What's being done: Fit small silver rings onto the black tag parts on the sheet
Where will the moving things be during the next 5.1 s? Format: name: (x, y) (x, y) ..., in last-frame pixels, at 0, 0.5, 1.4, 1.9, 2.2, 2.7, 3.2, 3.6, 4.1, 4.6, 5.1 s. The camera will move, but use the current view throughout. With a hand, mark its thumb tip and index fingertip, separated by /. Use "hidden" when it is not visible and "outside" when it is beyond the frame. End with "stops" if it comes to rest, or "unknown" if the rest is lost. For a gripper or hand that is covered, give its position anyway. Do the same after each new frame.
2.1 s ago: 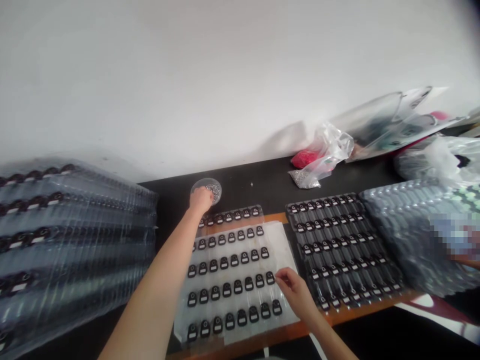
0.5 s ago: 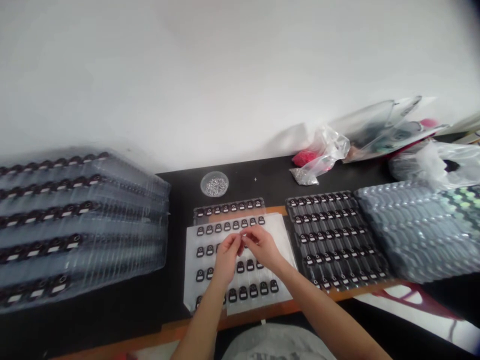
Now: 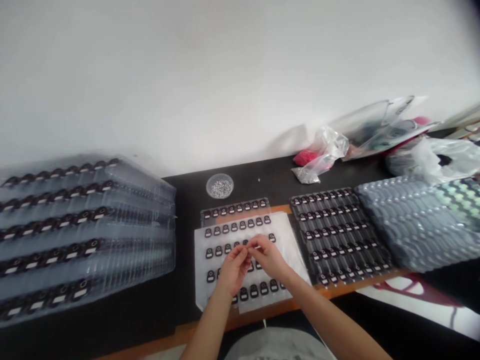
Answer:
small silver ring: (247, 246) (238, 249) (236, 247) (239, 243) (241, 245) (243, 243) (244, 238) (235, 224) hidden hidden hidden
left hand: (247, 249)/(246, 250) (237, 252)/(237, 252) (237, 250)/(236, 249) (238, 247)/(238, 248) (241, 246)/(240, 247) (243, 246)/(244, 247) (244, 242)/(243, 243) (237, 226)/(237, 227) (232, 209)/(233, 212) stops
right hand: (251, 249)/(248, 249) (242, 251)/(237, 253) (242, 250)/(237, 253) (244, 248)/(239, 251) (246, 247)/(241, 249) (248, 246)/(244, 248) (249, 243)/(245, 244) (251, 239)/(247, 238) (266, 254)/(264, 254) (271, 259)/(269, 260) (272, 261)/(270, 262)

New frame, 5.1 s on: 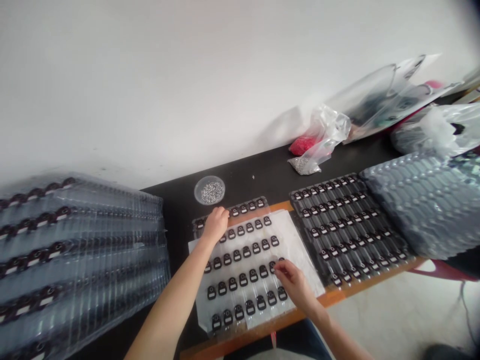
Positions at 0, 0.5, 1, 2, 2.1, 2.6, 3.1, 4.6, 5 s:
small silver ring: hidden hidden hidden (210, 200) (214, 233) (239, 272) (238, 274) (236, 272) (218, 234)
left hand: (227, 216)/(229, 218) (225, 218)/(229, 216) (225, 252)/(230, 246) (222, 278)/(225, 273) (215, 271)/(220, 268) (239, 273)/(241, 273) (237, 275)/(240, 275) (237, 274)/(238, 276) (218, 237)/(220, 237)
right hand: (278, 270)/(275, 271) (277, 271)/(275, 271) (228, 210)/(224, 210) (212, 204)/(211, 205) (215, 234)/(215, 235) (239, 275)/(242, 275) (240, 277)/(238, 278) (242, 274)/(237, 278) (250, 261)/(247, 262)

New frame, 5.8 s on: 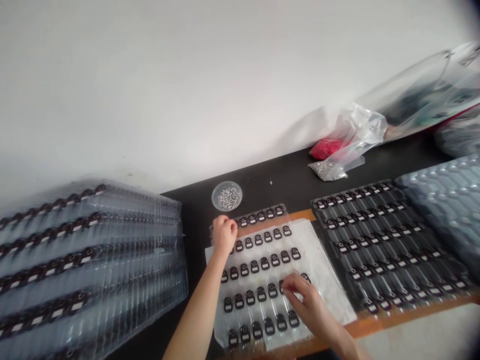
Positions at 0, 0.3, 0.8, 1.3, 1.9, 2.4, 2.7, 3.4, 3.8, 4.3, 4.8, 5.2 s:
small silver ring: hidden hidden hidden hidden hidden (234, 232) (240, 245) (231, 252) (233, 253) (237, 255) stops
left hand: (234, 224)/(236, 227) (234, 223)/(236, 226) (232, 227)/(238, 225) (228, 202)/(233, 201) (232, 199)/(231, 203) (230, 228)/(233, 234) (236, 248)/(238, 247) (229, 253)/(235, 252) (230, 254)/(236, 252) (235, 257)/(236, 254) stops
right hand: (287, 289)/(285, 293) (288, 290)/(285, 294) (288, 290)/(285, 293) (291, 296)/(288, 300) (291, 301)/(288, 305) (263, 261)/(260, 260) (243, 248)/(241, 244) (235, 254)/(227, 254) (238, 254)/(233, 255) (241, 257)/(237, 259) stops

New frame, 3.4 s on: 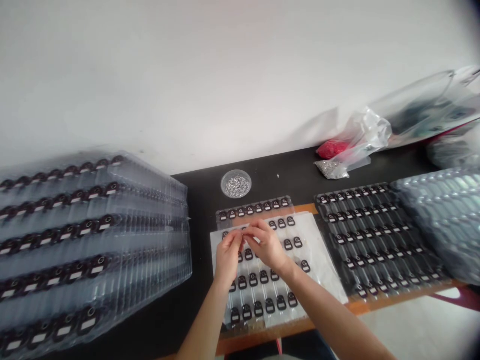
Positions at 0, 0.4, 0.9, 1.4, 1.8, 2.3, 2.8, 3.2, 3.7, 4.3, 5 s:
left hand: (241, 234)/(246, 234) (243, 234)/(247, 234) (249, 237)/(248, 235) (249, 237)/(249, 236) (250, 238)/(249, 236) (249, 238)/(248, 236) (243, 230)/(243, 230) (232, 213)/(235, 215) (233, 212)/(234, 215) (230, 206)/(233, 203) (236, 188)/(237, 189)
right hand: (248, 235)/(241, 234) (252, 235)/(247, 235) (255, 236)/(251, 239) (255, 238)/(249, 237) (256, 238)/(250, 238) (255, 237)/(251, 238) (254, 236)/(250, 232) (267, 256)/(263, 254) (275, 267)/(272, 266) (277, 268)/(274, 268) (282, 269)/(279, 267)

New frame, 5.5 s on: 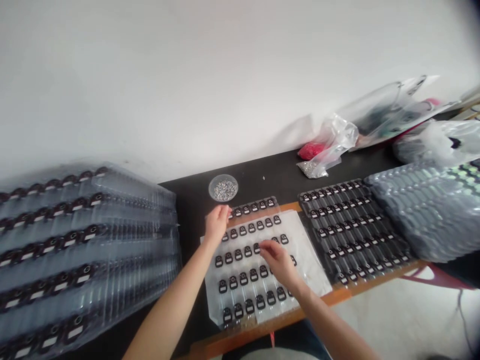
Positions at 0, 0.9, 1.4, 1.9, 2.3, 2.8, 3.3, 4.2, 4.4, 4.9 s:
small silver ring: (229, 208) (246, 249) (242, 252) (239, 250) (238, 253) (239, 254) (235, 256) (233, 257) (233, 258) (230, 256)
left hand: (227, 206)/(231, 212) (246, 248)/(248, 261) (241, 256)/(248, 259) (238, 252)/(241, 254) (239, 255)/(241, 258) (239, 257)/(241, 259) (236, 258)/(238, 261) (235, 260)/(235, 263) (234, 261)/(234, 262) (231, 258)/(231, 260)
right hand: (263, 250)/(259, 247) (252, 251)/(246, 254) (247, 253)/(243, 257) (244, 253)/(241, 253) (244, 256)/(239, 258) (243, 259)/(239, 261) (240, 260)/(237, 261) (238, 259)/(236, 263) (238, 259)/(236, 262) (234, 256)/(232, 260)

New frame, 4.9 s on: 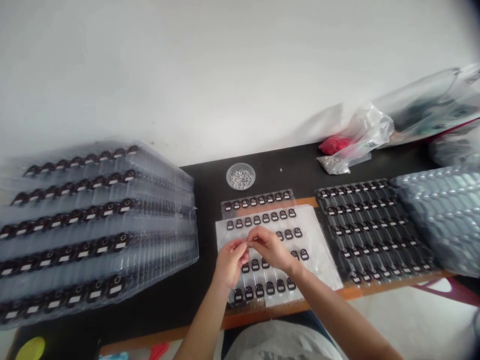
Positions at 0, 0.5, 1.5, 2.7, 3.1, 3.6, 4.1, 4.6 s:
small silver ring: (247, 241) (228, 214) hidden hidden hidden hidden hidden hidden
small silver ring: hidden hidden hidden hidden hidden hidden (241, 173) (256, 233)
left hand: (249, 243)/(248, 245) (230, 215)/(230, 216) (227, 205)/(227, 209) (224, 209)/(226, 208) (240, 183)/(242, 184) (240, 183)/(242, 185) (241, 175)/(241, 174) (255, 233)/(257, 235)
right hand: (252, 242)/(250, 245) (252, 236)/(250, 234) (270, 247)/(268, 248) (272, 246)/(269, 247) (270, 249)/(268, 250) (277, 249)/(275, 251) (279, 248)/(277, 248) (274, 239)/(271, 239)

